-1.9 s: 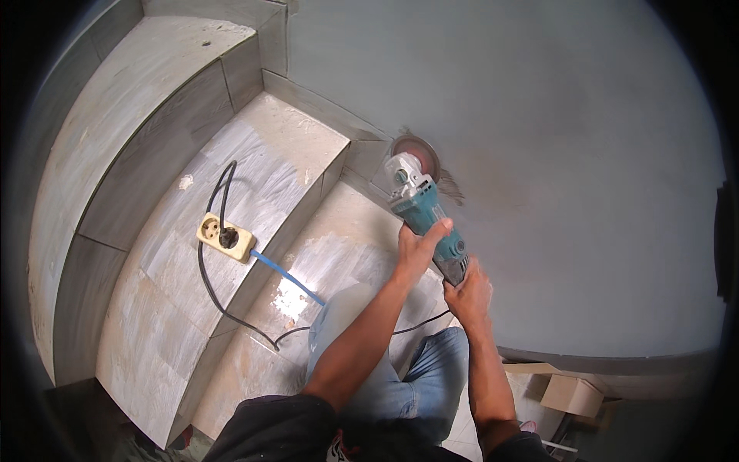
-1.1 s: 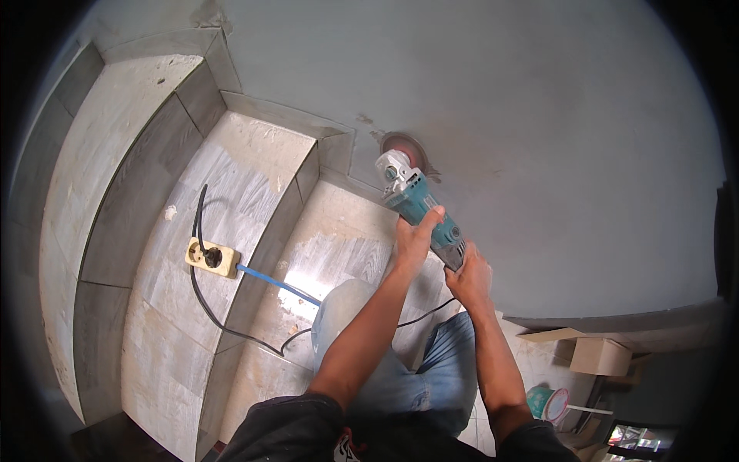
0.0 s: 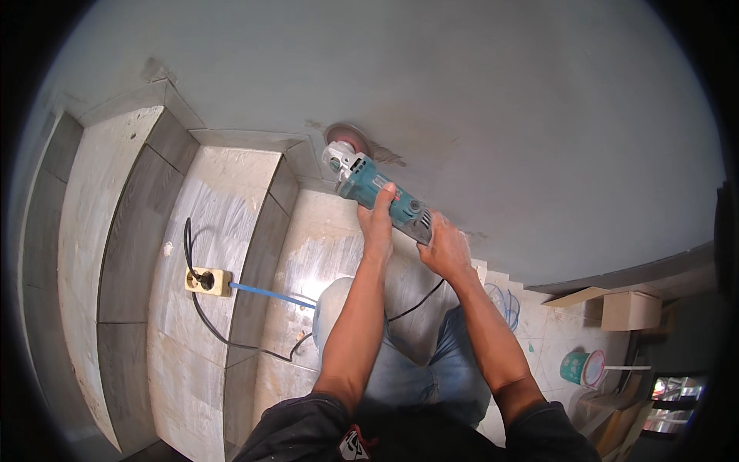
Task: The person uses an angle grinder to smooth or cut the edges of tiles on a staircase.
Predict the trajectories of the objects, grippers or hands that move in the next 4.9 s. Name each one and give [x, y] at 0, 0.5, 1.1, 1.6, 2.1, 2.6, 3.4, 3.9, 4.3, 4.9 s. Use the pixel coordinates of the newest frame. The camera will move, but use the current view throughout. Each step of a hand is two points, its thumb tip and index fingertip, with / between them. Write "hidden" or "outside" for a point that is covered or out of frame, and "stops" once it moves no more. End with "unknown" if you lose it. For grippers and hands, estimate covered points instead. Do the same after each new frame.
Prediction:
teal corded angle grinder: [375, 188] [388, 201] [382, 195] [378, 192] [377, 191] [360, 184] [363, 185] [374, 198] [387, 202] [394, 202]
left hand: [389, 187]/[385, 187] [404, 202]/[399, 200] [397, 196]/[393, 195] [394, 193]/[389, 192] [392, 191]/[387, 189] [374, 183]/[371, 181] [375, 182]/[373, 181] [390, 197]/[386, 194] [401, 201]/[397, 200] [411, 202]/[404, 201]
right hand: [422, 244]/[429, 215] [431, 259]/[439, 231] [423, 250]/[431, 222] [422, 246]/[429, 221] [420, 247]/[428, 219] [409, 240]/[415, 212] [411, 239]/[416, 214] [421, 250]/[428, 224] [428, 253]/[435, 229] [434, 254]/[440, 227]

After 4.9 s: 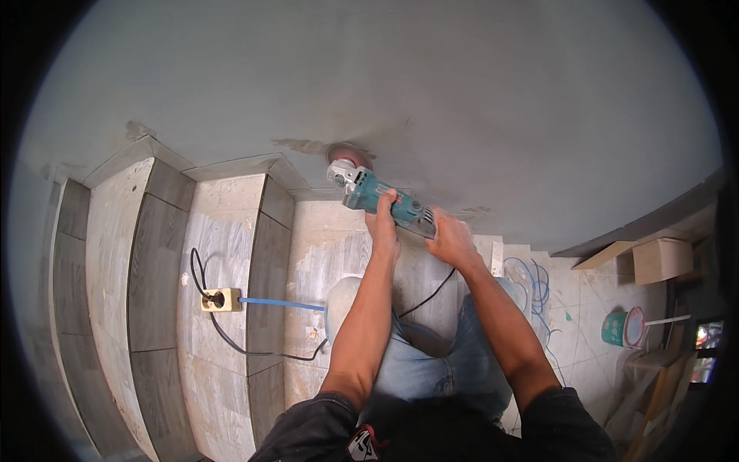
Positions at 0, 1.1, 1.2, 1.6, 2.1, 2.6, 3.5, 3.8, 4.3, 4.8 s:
teal corded angle grinder: [376, 195] [415, 204] [412, 201] [419, 200] [422, 199] [416, 199] [401, 193] [410, 199] [414, 204] [433, 214]
left hand: [390, 192]/[387, 192] [429, 205]/[427, 204] [426, 202]/[426, 204] [433, 201]/[435, 204] [436, 202]/[438, 204] [432, 201]/[434, 204] [411, 194]/[413, 197] [422, 202]/[424, 205] [427, 205]/[430, 210] [451, 222]/[451, 223]
right hand: [429, 237]/[429, 210] [458, 244]/[460, 220] [456, 240]/[457, 215] [462, 241]/[464, 216] [464, 238]/[465, 216] [461, 237]/[460, 210] [446, 231]/[445, 205] [454, 241]/[454, 213] [457, 242]/[458, 217] [473, 254]/[476, 224]

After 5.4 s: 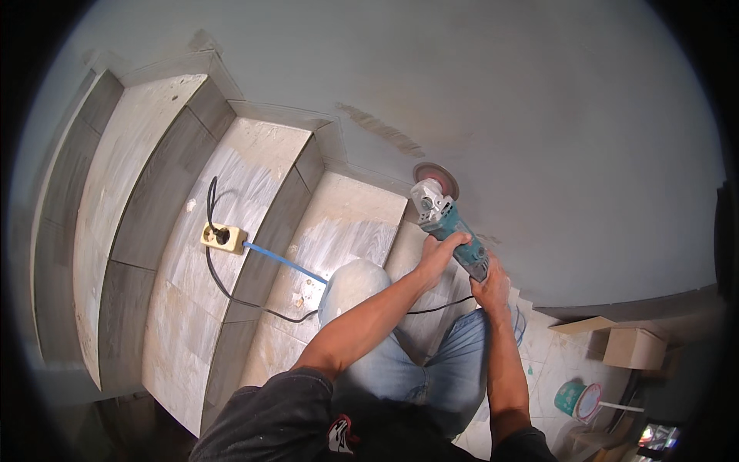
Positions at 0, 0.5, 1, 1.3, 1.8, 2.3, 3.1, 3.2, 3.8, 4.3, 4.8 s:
teal corded angle grinder: [448, 224] [449, 218] [440, 208] [431, 204] [422, 200] [413, 198] [410, 196] [407, 195] [372, 185] [352, 168] [349, 168]
left hand: [466, 236]/[464, 236] [464, 229]/[463, 232] [453, 217]/[451, 218] [445, 211]/[443, 212] [437, 206]/[434, 207] [427, 197]/[425, 201] [421, 195]/[419, 194] [421, 196]/[418, 193] [384, 186]/[386, 181] [365, 163]/[364, 163] [367, 169]/[360, 165]
right hand: [476, 276]/[486, 250] [472, 271]/[480, 244] [467, 261]/[474, 233] [461, 257]/[467, 231] [457, 253]/[464, 227] [452, 252]/[457, 226] [449, 253]/[455, 230] [447, 251]/[453, 230] [422, 240]/[432, 223] [390, 225]/[403, 216] [381, 227]/[391, 220]

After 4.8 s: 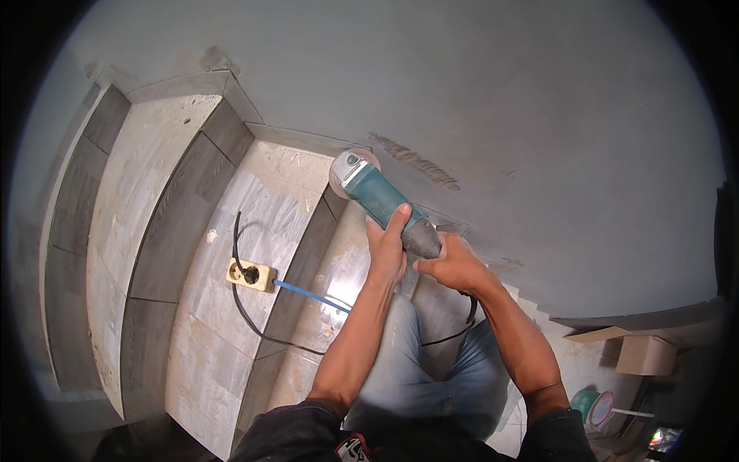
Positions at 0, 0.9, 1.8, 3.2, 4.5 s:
teal corded angle grinder: [385, 203] [381, 199] [372, 194] [360, 191] [341, 186]
left hand: [405, 208]/[395, 199] [402, 204]/[393, 195] [391, 196]/[382, 189] [373, 190]/[369, 186] [356, 185]/[351, 181]
right hand: [419, 265]/[426, 255] [415, 260]/[423, 252] [409, 255]/[414, 248] [397, 251]/[405, 243] [377, 244]/[384, 235]

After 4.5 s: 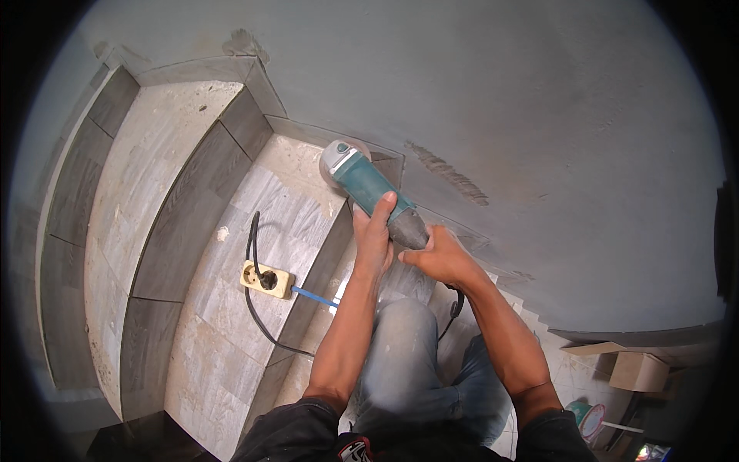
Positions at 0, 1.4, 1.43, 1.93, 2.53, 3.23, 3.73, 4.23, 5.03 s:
teal corded angle grinder: [372, 193] [350, 181] [350, 181] [342, 179] [337, 175] [324, 170] [314, 165] [306, 164] [401, 224]
left hand: [390, 195]/[382, 188] [363, 181]/[363, 178] [362, 181]/[362, 177] [351, 176]/[355, 174] [345, 172]/[349, 172] [330, 166]/[336, 167] [321, 162]/[326, 163] [309, 159]/[316, 159] [435, 239]/[416, 223]
right hand: [406, 256]/[411, 246] [383, 241]/[393, 233] [383, 241]/[392, 232] [376, 239]/[383, 229] [369, 233]/[379, 226] [357, 224]/[368, 220] [347, 217]/[360, 216] [338, 215]/[353, 215] [438, 295]/[445, 265]

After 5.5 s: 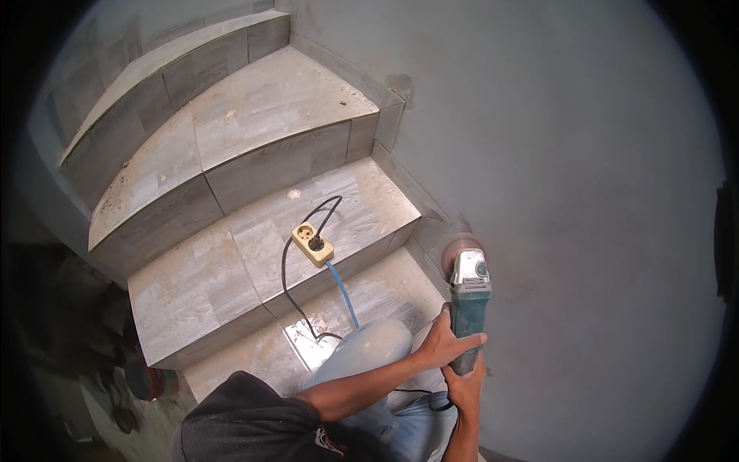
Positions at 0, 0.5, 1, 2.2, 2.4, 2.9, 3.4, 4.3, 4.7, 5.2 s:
teal corded angle grinder: [468, 303] [497, 322] [500, 304] [539, 340] [537, 358] [512, 365] [504, 379] [491, 317] [470, 222] [450, 98]
left hand: [484, 336]/[463, 309] [338, 264]/[316, 247] [257, 265]/[233, 255] [240, 415]/[243, 432] [243, 426]/[252, 444] outside outside [155, 455]/[171, 461] [59, 328]/[76, 349] [36, 234]/[44, 262]
right hand: [446, 363]/[461, 348] [461, 377]/[472, 367] [474, 367]/[481, 357] [564, 392]/[565, 389] [561, 396]/[565, 396] [554, 399]/[554, 399] [528, 409]/[528, 412] [506, 366]/[508, 367] [473, 281]/[477, 291] [426, 105]/[426, 144]

